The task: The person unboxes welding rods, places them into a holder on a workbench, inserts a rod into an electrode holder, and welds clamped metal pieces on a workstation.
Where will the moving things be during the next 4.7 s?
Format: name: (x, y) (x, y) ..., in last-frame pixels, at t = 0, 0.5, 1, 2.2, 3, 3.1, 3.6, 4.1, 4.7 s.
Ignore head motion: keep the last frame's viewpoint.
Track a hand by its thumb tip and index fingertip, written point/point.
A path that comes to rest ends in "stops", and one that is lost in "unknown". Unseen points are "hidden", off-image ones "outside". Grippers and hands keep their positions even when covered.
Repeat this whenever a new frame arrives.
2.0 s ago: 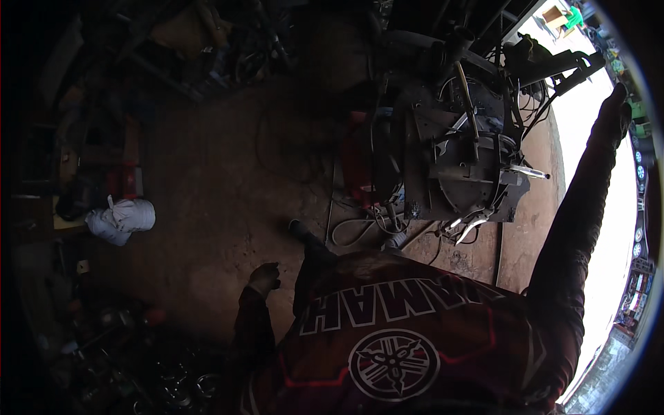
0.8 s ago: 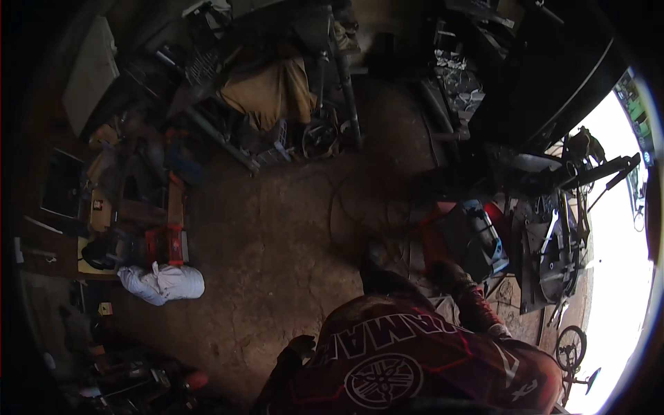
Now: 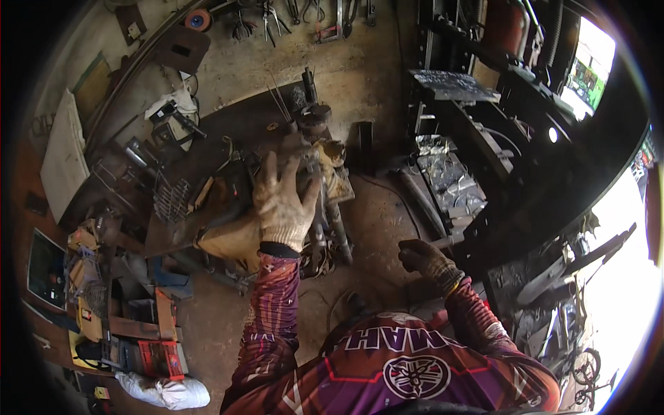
pink and white welding rod box: hidden hidden hidden hidden outside outside (272, 149) (268, 178) (352, 205)
left hand: (318, 187)/(299, 170) (323, 183)/(308, 184) (314, 185)/(307, 186) (303, 182)/(299, 188) (310, 178)/(300, 169) (309, 168)/(291, 151) (224, 159)/(255, 132) (220, 151)/(254, 143) (378, 168)/(382, 164)
right hand: (401, 257)/(398, 250) (334, 88)/(333, 89) outside outside outside outside (350, 165)/(351, 131) (376, 155)/(360, 145) (394, 262)/(349, 245)

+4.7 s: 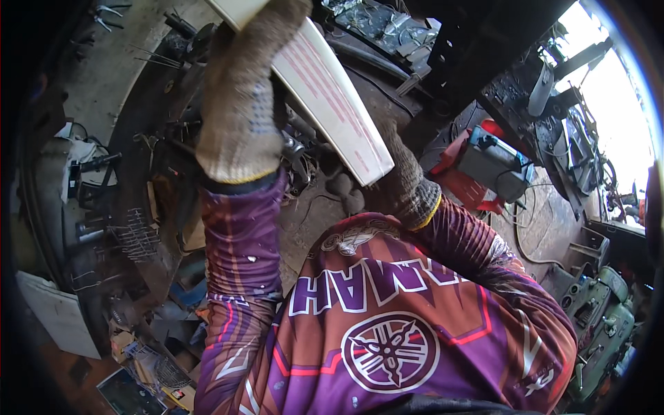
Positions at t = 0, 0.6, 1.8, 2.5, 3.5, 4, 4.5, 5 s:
pink and white welding rod box: (306, 73) (440, 41) (304, 4) (312, 46) (445, 110) (480, 103) (494, 102) (511, 94)
large bundle of welding rods: hidden (428, 167) (413, 126) (460, 158) (521, 149) (562, 166) (567, 159) (558, 101)
left hand: outside/(311, 5) outside outside (266, 11)/(297, 11) (458, 74)/(457, 91) (491, 76)/(466, 83) (493, 98)/(484, 98) (581, 115)/(570, 98)
right hand: (396, 120)/(330, 132) (427, 180)/(393, 173) (461, 209)/(449, 200) (491, 234)/(479, 220) (520, 229)/(512, 212) (528, 212)/(524, 198) (532, 191)/(528, 181) (535, 153)/(530, 142)

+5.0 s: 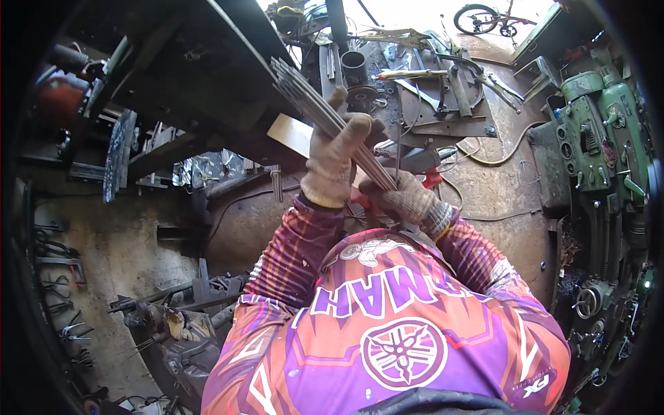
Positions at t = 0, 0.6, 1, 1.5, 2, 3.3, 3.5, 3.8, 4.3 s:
large bundle of welding rods: (334, 124) (370, 103) (303, 39) (292, 10) (296, 5) (304, 16) (326, 20) (339, 43) (328, 53)
left hand: (355, 124)/(344, 90) (355, 77)/(350, 72) (258, 15)/(256, 13) outside outside outside (332, 7)/(325, 12) (355, 39)/(346, 41) (353, 56)/(342, 53)
right hand: (373, 198)/(363, 187) (419, 103)/(406, 118) (422, 130)/(412, 130) (474, 117)/(489, 103) (480, 110)/(481, 104) (496, 134)/(496, 127) stops

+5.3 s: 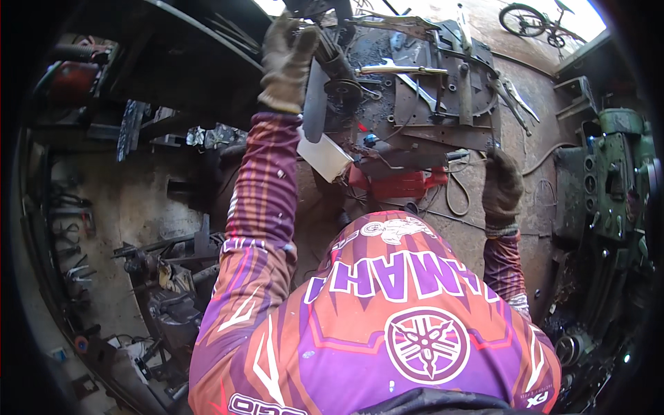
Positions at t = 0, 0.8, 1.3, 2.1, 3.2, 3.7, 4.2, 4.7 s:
pink and white welding rod box: (323, 155) (323, 155) (323, 155) (307, 139) (188, 134) (134, 179) (152, 203) (129, 289)
small bunch of welding rods: hidden hidden hidden hidden (314, 160) (307, 163) (362, 105) (317, 91)
single welding rod: (492, 133) (365, 29) (327, 22) hidden hidden hidden hidden hidden
left hand: (315, 30)/(294, 17) (300, 165)/(290, 154) (317, 175)/(311, 165) (330, 159)/(339, 159) (263, 144)/(251, 130) (162, 175)/(168, 154) (177, 196)/(180, 186) (135, 290)/(135, 278)
right hand: (491, 162)/(494, 150) (413, 9)/(404, 6) (339, 25)/(336, 21) (386, 153)/(393, 133) (329, 162)/(319, 158) (372, 167)/(360, 163) (408, 150)/(402, 134) (368, 136)/(361, 123)

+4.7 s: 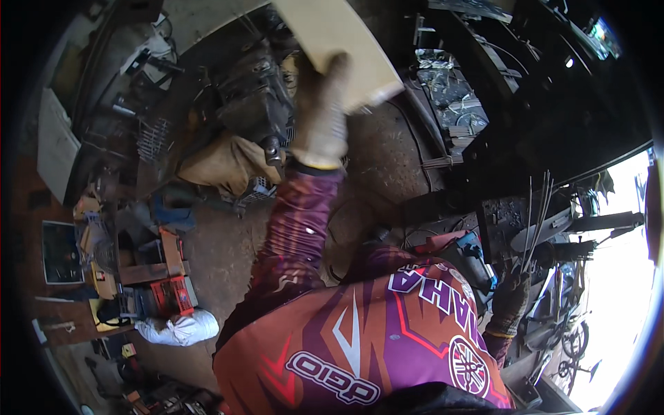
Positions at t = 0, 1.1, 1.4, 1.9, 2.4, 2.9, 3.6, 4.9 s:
small bunch of welding rods: (536, 223) (497, 275) (511, 298) (533, 318) (561, 308) (614, 291) (609, 264) (617, 250)
left hand: (336, 55)/(330, 45) (479, 279)/(486, 268) (490, 296)/(491, 291) (516, 319)/(515, 317) (543, 312)/(538, 307) (472, 230)/(469, 216) (391, 227)/(386, 219) (631, 228)/(629, 225)
right hand: (510, 275)/(516, 264) (510, 293)/(509, 282) (530, 318)/(543, 305) (548, 328)/(549, 312) (558, 314)/(563, 297) (631, 303)/(626, 299) (621, 258)/(619, 252) (560, 304)/(550, 280)

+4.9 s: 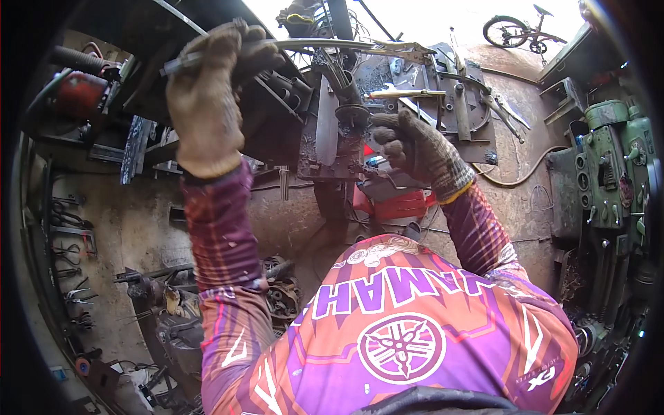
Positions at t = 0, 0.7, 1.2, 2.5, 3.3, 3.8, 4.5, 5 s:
small bunch of welding rods: (285, 46) (311, 38) (322, 60) hidden hidden hidden hidden hidden
single welding rod: (371, 133) (394, 159) (405, 154) (496, 204) (561, 177) (524, 112) (496, 86) (513, 109)
left hand: (232, 37)/(245, 30) (314, 16)/(306, 21) (331, 42)/(322, 45) unknown
right hand: (411, 110)/(378, 120) (425, 139)/(409, 141) (427, 156)/(418, 158) (515, 221)/(494, 212) (563, 203)/(556, 197) (551, 132)/(543, 130) (482, 51)/(470, 51) (361, 3)/(349, 12)

